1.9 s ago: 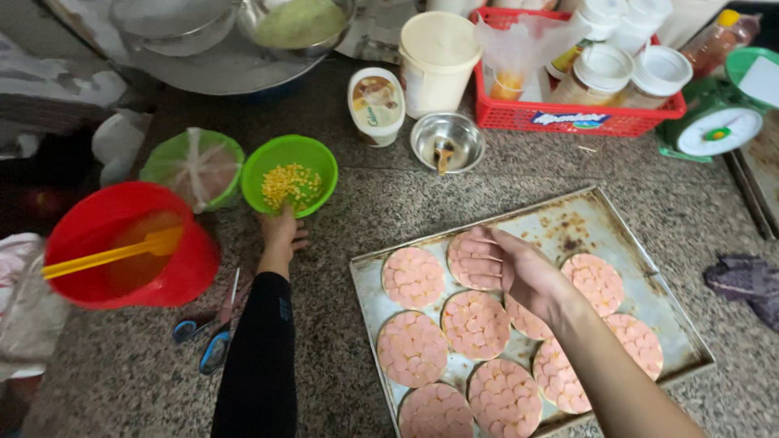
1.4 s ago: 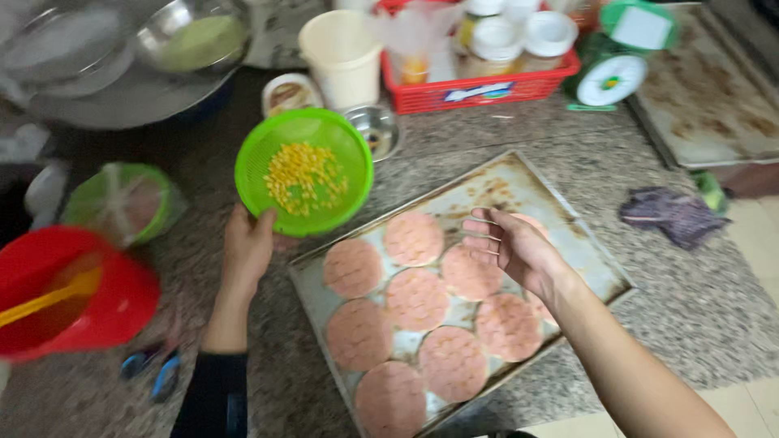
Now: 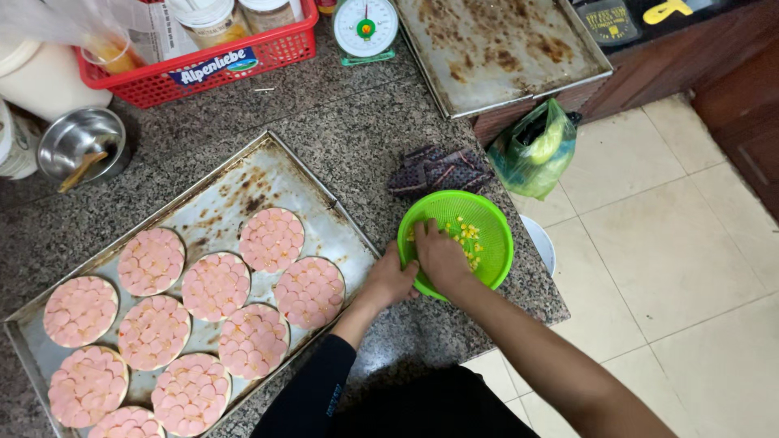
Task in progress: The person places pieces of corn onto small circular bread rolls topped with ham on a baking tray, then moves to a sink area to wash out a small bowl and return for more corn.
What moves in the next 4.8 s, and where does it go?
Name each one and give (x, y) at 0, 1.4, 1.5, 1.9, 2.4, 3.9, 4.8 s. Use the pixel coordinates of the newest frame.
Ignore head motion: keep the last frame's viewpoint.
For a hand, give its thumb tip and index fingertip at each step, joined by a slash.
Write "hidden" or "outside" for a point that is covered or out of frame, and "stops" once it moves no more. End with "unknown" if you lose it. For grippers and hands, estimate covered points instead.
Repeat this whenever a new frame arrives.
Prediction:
green plastic colander: (456, 243) (500, 233) stops
handful of corn kernels: hidden (246, 289) (211, 300) (103, 319) (109, 318) (94, 312) (77, 305)
left hand: (414, 264)/(405, 252) (216, 320)/(188, 297) (171, 335)/(144, 318) (45, 342)/(43, 328) (41, 328)/(40, 314) (29, 338)/(31, 325) (251, 255)/(259, 239)
right hand: (420, 254)/(424, 231) (212, 282)/(197, 290) (181, 291)/(173, 297) (88, 315)/(82, 321) (94, 303)/(93, 301) (71, 297)/(78, 297) (366, 207)/(359, 220)

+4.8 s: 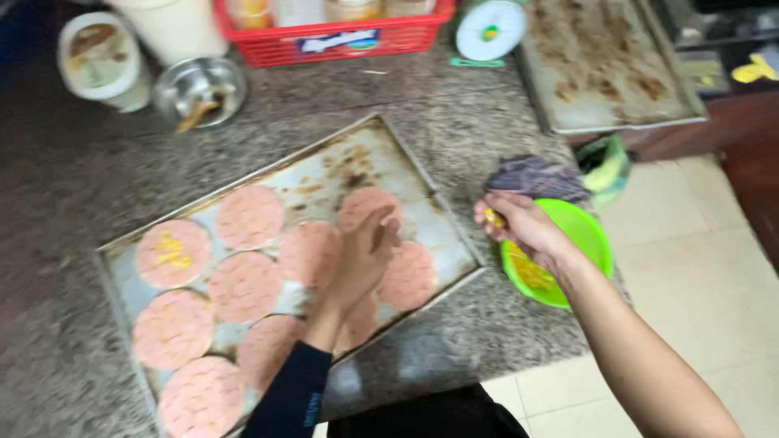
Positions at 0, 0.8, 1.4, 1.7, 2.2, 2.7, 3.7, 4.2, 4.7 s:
green plastic colander: (560, 252) (519, 249) (522, 250) (530, 247) (544, 246) stops
handful of corn kernels: hidden hidden hidden hidden (545, 250) (395, 234) (255, 224) (249, 220) (243, 218)
left hand: (395, 225)/(394, 212) (514, 259)/(498, 236) (509, 251)/(486, 241) (511, 220)/(490, 205) (525, 220)/(517, 212) (410, 247)/(397, 224) (226, 218)/(235, 212) (218, 212)/(224, 206) (213, 214)/(216, 203)
right hand: (491, 199)/(479, 211) (529, 243)/(537, 234) (519, 229)/(518, 247) (532, 222)/(532, 241) (538, 228)/(545, 244) (385, 219)/(376, 224) (259, 211)/(258, 207) (259, 205)/(255, 199) (257, 205)/(256, 209)

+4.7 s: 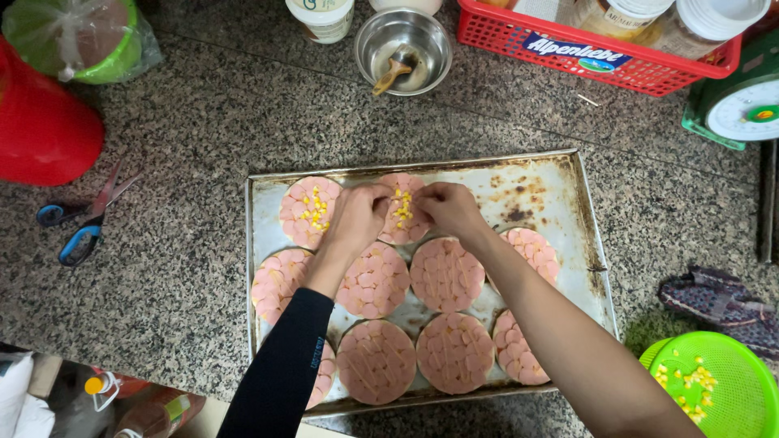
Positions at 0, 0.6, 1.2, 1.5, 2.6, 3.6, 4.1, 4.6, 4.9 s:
green plastic colander: (710, 386) (710, 386) (710, 386) (710, 386) (684, 372) (693, 375) (691, 371) (698, 368) (698, 368)
handful of corn kernels: (402, 208) (403, 207) (400, 207) (404, 208) (397, 193) stops
left hand: (385, 201)/(392, 190) (377, 197)/(381, 185) (375, 195)/(383, 182) (370, 193)/(375, 178) (683, 394)/(670, 336) (695, 394)/(682, 347) (695, 397)/(669, 343) (707, 400)/(689, 369) (691, 426)/(691, 391)
right hand: (421, 200)/(415, 203) (424, 204)/(419, 203) (412, 183)/(415, 189) (407, 180)/(413, 193) (668, 353)/(675, 336) (663, 362)/(644, 365) (701, 358)/(691, 355) (719, 346)/(722, 372) (630, 313)/(599, 325)

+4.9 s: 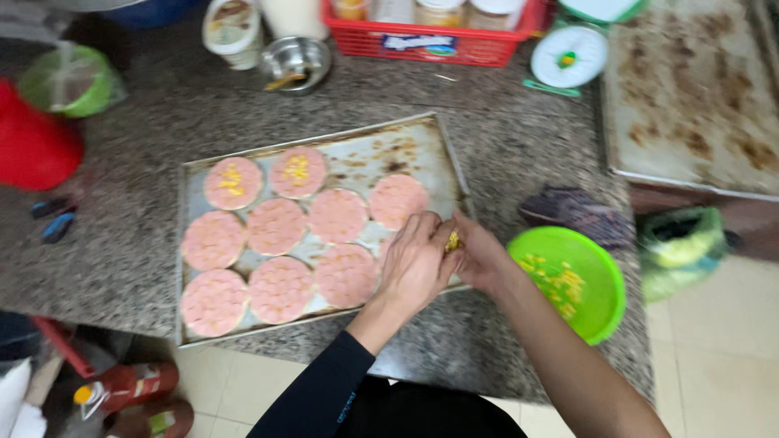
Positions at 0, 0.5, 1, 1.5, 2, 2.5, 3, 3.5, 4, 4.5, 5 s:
green plastic colander: (566, 285) (566, 285) (566, 285) (566, 285) (566, 285) (566, 285) (566, 285) (566, 285) (566, 285) (566, 285) (550, 276)
handful of corn kernels: (453, 241) (251, 228) (202, 233) (198, 226) (199, 228) (190, 226) (192, 220) (196, 233) stops
left hand: (456, 252)/(452, 227) (238, 230)/(235, 214) (192, 235)/(195, 228) (180, 220)/(187, 210) (170, 234)/(178, 223) (161, 234)/(173, 222) (190, 238)/(195, 239) (168, 231)/(172, 221) (169, 234)/(175, 226) (307, 218)/(317, 206) (505, 266)/(490, 235)
right hand: (456, 212)/(434, 225) (256, 216)/(248, 216) (211, 233)/(211, 230) (213, 224)/(207, 214) (224, 222)/(213, 221) (214, 221)/(206, 215) (204, 209)/(203, 213) (204, 214)/(200, 216) (229, 207)/(226, 209) (410, 220)/(402, 229) (535, 254)/(541, 239)

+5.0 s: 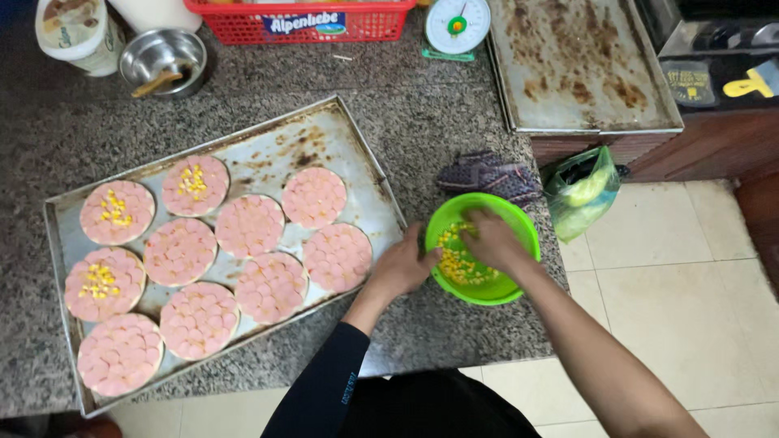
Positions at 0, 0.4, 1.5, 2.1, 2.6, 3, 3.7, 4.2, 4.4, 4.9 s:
handful of corn kernels: hidden hidden hidden (466, 241) (283, 260) (185, 263) (171, 268) stops
left hand: (438, 253)/(419, 225) (433, 267)/(417, 248) (439, 256)/(418, 239) (420, 258)/(410, 239) (267, 274)/(249, 248) (166, 272)/(165, 256) (145, 256)/(147, 250) (136, 265)/(143, 253) (135, 269)/(147, 257) (129, 261)/(137, 258)
right hand: (464, 232)/(467, 216) (457, 267)/(456, 265) (467, 241)/(462, 249) (461, 225)/(460, 245) (270, 239)/(258, 246) (184, 248)/(179, 255) (173, 248)/(173, 252) (194, 261)/(190, 257) (199, 254)/(192, 249) (194, 242)/(189, 242)

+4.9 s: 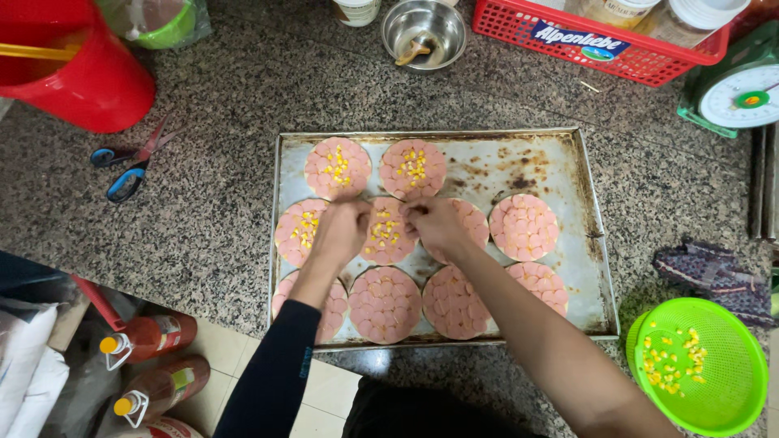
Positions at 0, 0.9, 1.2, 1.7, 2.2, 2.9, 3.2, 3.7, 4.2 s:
green plastic colander: (700, 365) (700, 365) (700, 365) (700, 365) (700, 365) (688, 344) (689, 343) (708, 346) (706, 346)
left hand: (364, 215)/(370, 214) (356, 256)/(365, 249) (359, 246)/(369, 240) (368, 227)/(377, 218) (447, 224)/(450, 217) (670, 337)/(644, 286) (653, 336)/(646, 290) (671, 343)/(672, 291) (672, 344)/(676, 295)
right hand: (406, 214)/(401, 212) (408, 226)/(403, 223) (410, 224)/(405, 224) (411, 220)/(405, 223) (524, 244)/(509, 247) (663, 314)/(669, 304) (666, 354)/(656, 344) (669, 351)/(667, 345) (690, 357)/(682, 351)

